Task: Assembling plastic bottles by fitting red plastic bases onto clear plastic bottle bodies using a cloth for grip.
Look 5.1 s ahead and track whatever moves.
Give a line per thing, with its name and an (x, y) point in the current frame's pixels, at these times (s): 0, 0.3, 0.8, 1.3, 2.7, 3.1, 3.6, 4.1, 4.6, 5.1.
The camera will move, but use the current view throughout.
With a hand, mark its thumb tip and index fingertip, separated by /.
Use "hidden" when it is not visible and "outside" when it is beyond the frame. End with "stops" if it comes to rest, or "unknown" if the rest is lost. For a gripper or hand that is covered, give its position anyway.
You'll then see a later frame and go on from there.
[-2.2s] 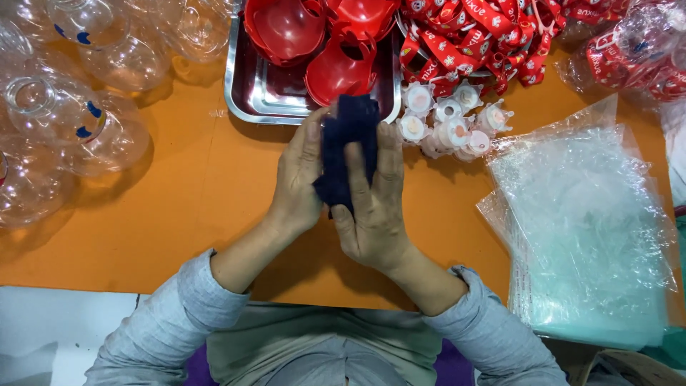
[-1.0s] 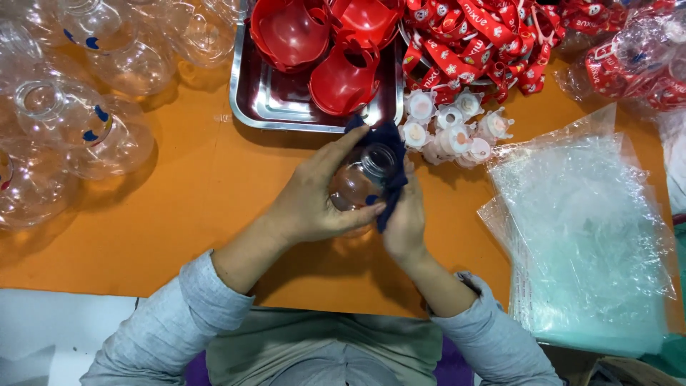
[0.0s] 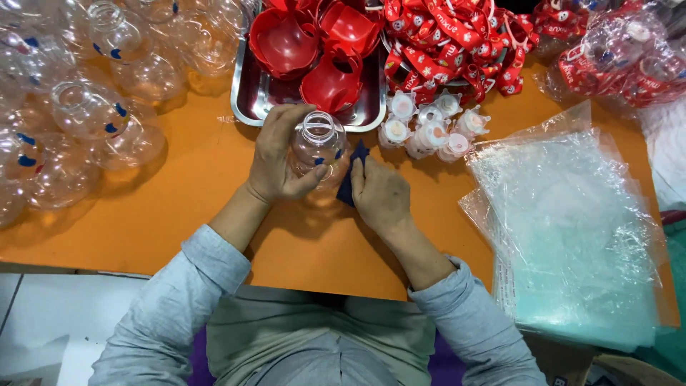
clear plastic bottle with blue eyes: (318, 148) (309, 145) (304, 149) stops
navy blue cloth: (352, 175) (344, 183) (347, 178) (348, 175) (356, 161) (446, 126) (384, 115) (390, 110) (415, 110) (399, 124)
red plastic base: (284, 43) (284, 43) (284, 43) (284, 43) outside (359, 93) (374, 121) (386, 144) (396, 164) (394, 173)
left hand: (330, 172)/(315, 110) (307, 162)/(310, 93) (285, 77)/(289, 64) (336, 105)/(341, 96) outside (325, 86)/(344, 96) (351, 136)/(370, 121) (354, 151)/(359, 126) (399, 168)/(405, 126) (393, 177)/(407, 161)
right hand: (357, 159)/(367, 184) (347, 166)/(352, 174) (347, 160)/(349, 173) (348, 158)/(348, 168) (365, 144)/(362, 143) (470, 132)/(450, 117) (376, 167)/(381, 122) (378, 163)/(382, 120) (432, 156)/(430, 108) (403, 158)/(399, 129)

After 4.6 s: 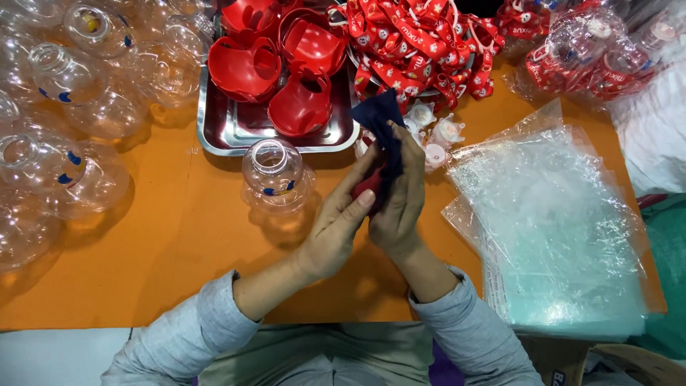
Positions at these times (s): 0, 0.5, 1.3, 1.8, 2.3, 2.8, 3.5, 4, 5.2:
navy blue cloth: (383, 134) (367, 151) (384, 170) (406, 176) (353, 161) (364, 146) (404, 153) (414, 137) (339, 189)
red plastic base: (370, 188) (370, 196) (369, 209) (364, 202) (348, 206) (356, 196) (369, 181) (374, 179) (339, 191)
left hand: (372, 194)/(374, 149) (368, 201)/(382, 183) (377, 182)/(362, 214) (350, 160)/(358, 190) (343, 168)/(354, 180) (340, 155)/(352, 153) (340, 152)/(354, 153) (339, 147)/(361, 152) (328, 160)/(359, 173)
right hand: (405, 180)/(398, 131) (374, 187)/(368, 155) (407, 140)/(393, 169) (471, 158)/(425, 178) (363, 182)/(358, 143) (345, 188)/(342, 151) (411, 165)/(403, 146) (429, 139)/(397, 160) (333, 206)/(327, 197)

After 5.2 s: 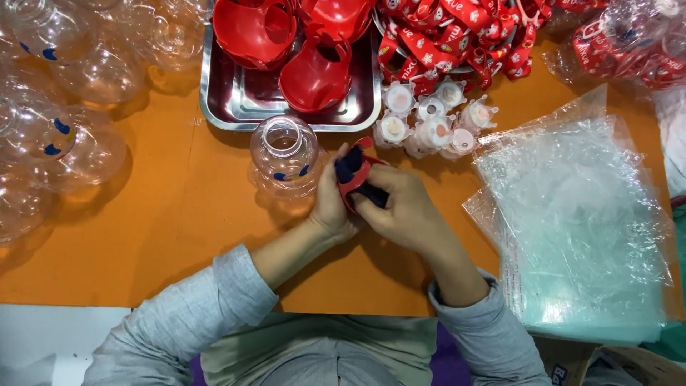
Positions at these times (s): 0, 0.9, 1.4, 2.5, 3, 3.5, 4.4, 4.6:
navy blue cloth: (359, 179) (385, 183) (368, 183) (373, 204) (393, 171) (374, 200) (369, 194) (382, 178)
red plastic base: (357, 179) (370, 192) (364, 189) (364, 185) (372, 182) (365, 183) stops
left hand: (347, 143)/(380, 159) (362, 152)/(390, 162) (361, 147)/(387, 163) (364, 145)/(381, 161) (362, 139)/(388, 155) (359, 142)/(383, 159) (371, 143)/(386, 159) (371, 139)/(388, 150)
right hand: (351, 198)/(345, 188) (382, 170)/(380, 161) (361, 175)/(369, 170) (354, 193)/(353, 181) (397, 167)/(400, 160) (359, 193)/(351, 190) (370, 200)/(353, 183) (381, 184)/(381, 159)

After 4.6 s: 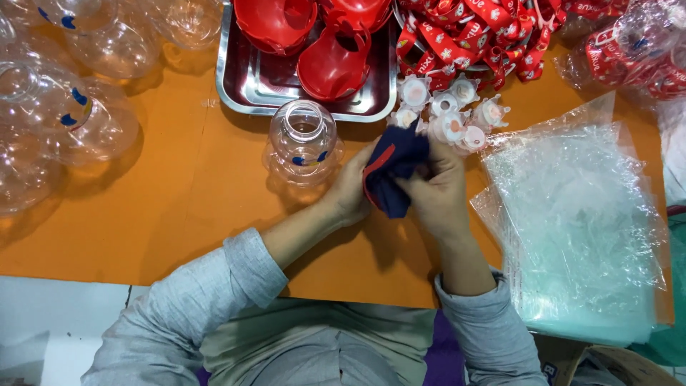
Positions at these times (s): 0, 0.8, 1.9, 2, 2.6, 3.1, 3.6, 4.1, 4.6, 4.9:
navy blue cloth: (396, 167) (389, 166) (383, 184) (383, 188) (376, 176) (385, 171) (386, 162) (378, 169) (391, 160) (381, 177)
left hand: (386, 129)/(402, 140) (383, 140)/(398, 148) (375, 137)/(388, 146) (389, 137)/(400, 149) (379, 144)/(387, 149) (381, 131)/(396, 145) (379, 136)/(397, 144) (379, 138)/(393, 148) (381, 132)/(394, 144) (383, 130)/(396, 149)
right hand: (394, 174)/(396, 148) (402, 146)/(406, 143) (382, 190)/(374, 176) (380, 199)/(371, 184) (373, 174)/(374, 154) (395, 175)/(394, 163) (390, 147)/(394, 151) (380, 164)/(378, 165) (408, 165)/(398, 154) (386, 190)/(371, 173)

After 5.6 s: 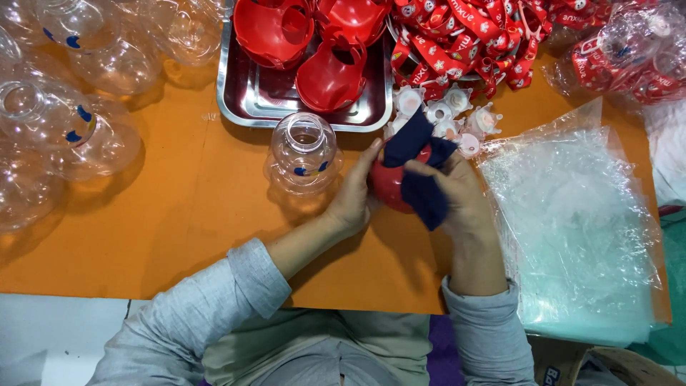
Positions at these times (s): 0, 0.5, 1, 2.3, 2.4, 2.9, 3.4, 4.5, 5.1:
navy blue cloth: (420, 166) (450, 157) (453, 180) (420, 222) (457, 217) (489, 197) (470, 204) (417, 212) (441, 218)
red plastic base: (397, 179) (421, 188) (421, 195) (383, 172) (399, 192) (401, 201) (403, 191) (407, 198) (418, 217)
left hand: (385, 126)/(408, 149) (400, 166)/(410, 182) (404, 173)/(411, 188) (403, 173)/(414, 186) (406, 173)/(414, 190) (405, 172)/(415, 186) (412, 165)/(416, 192) (418, 177)/(417, 205) (406, 179)/(421, 215)
right hand: (399, 159)/(412, 151) (444, 146)/(437, 121) (430, 221)/(456, 155) (451, 266)/(458, 237) (537, 245)/(501, 213) (573, 229)/(538, 177) (522, 232)/(555, 203) (424, 219)/(427, 180) (484, 200)/(451, 184)

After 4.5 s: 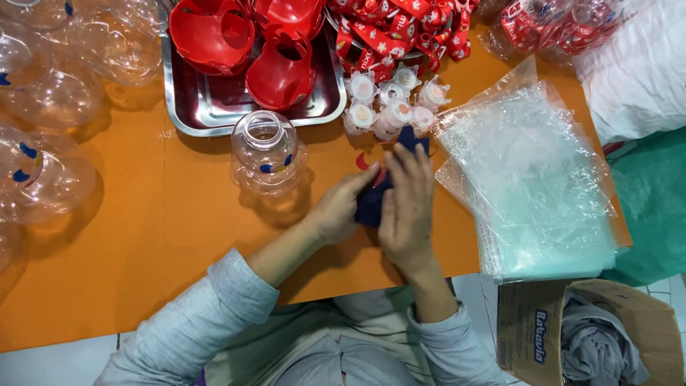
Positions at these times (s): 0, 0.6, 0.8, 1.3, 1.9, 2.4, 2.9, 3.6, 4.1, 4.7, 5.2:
navy blue cloth: (384, 184) (408, 187) (411, 191) (411, 191) (402, 179) (438, 179) (496, 178) (394, 190) (394, 191) (408, 173) (389, 168)
red plastic base: (374, 175) (387, 190) (391, 199) (395, 213) (388, 200) (407, 200) (405, 201) hidden hidden (385, 178) (374, 152)
left hand: (380, 154)/(384, 180) (369, 157)/(390, 188) (381, 170)/(378, 207) (402, 197)/(380, 225) (387, 179)/(384, 208) (407, 230)/(404, 223) (403, 231)/(404, 226) (397, 227)/(382, 239) (396, 233)/(379, 242) (389, 198)/(398, 203) (377, 159)/(386, 180)
right hand: (391, 190)/(387, 153) (442, 162)/(411, 154) (442, 165)/(409, 155) (433, 164)/(409, 154) (423, 172)/(403, 166) (473, 173)/(452, 168) (525, 178)/(521, 164) (412, 178)/(412, 141) (411, 181)/(407, 151) (428, 188)/(424, 155) (392, 177)/(401, 140)

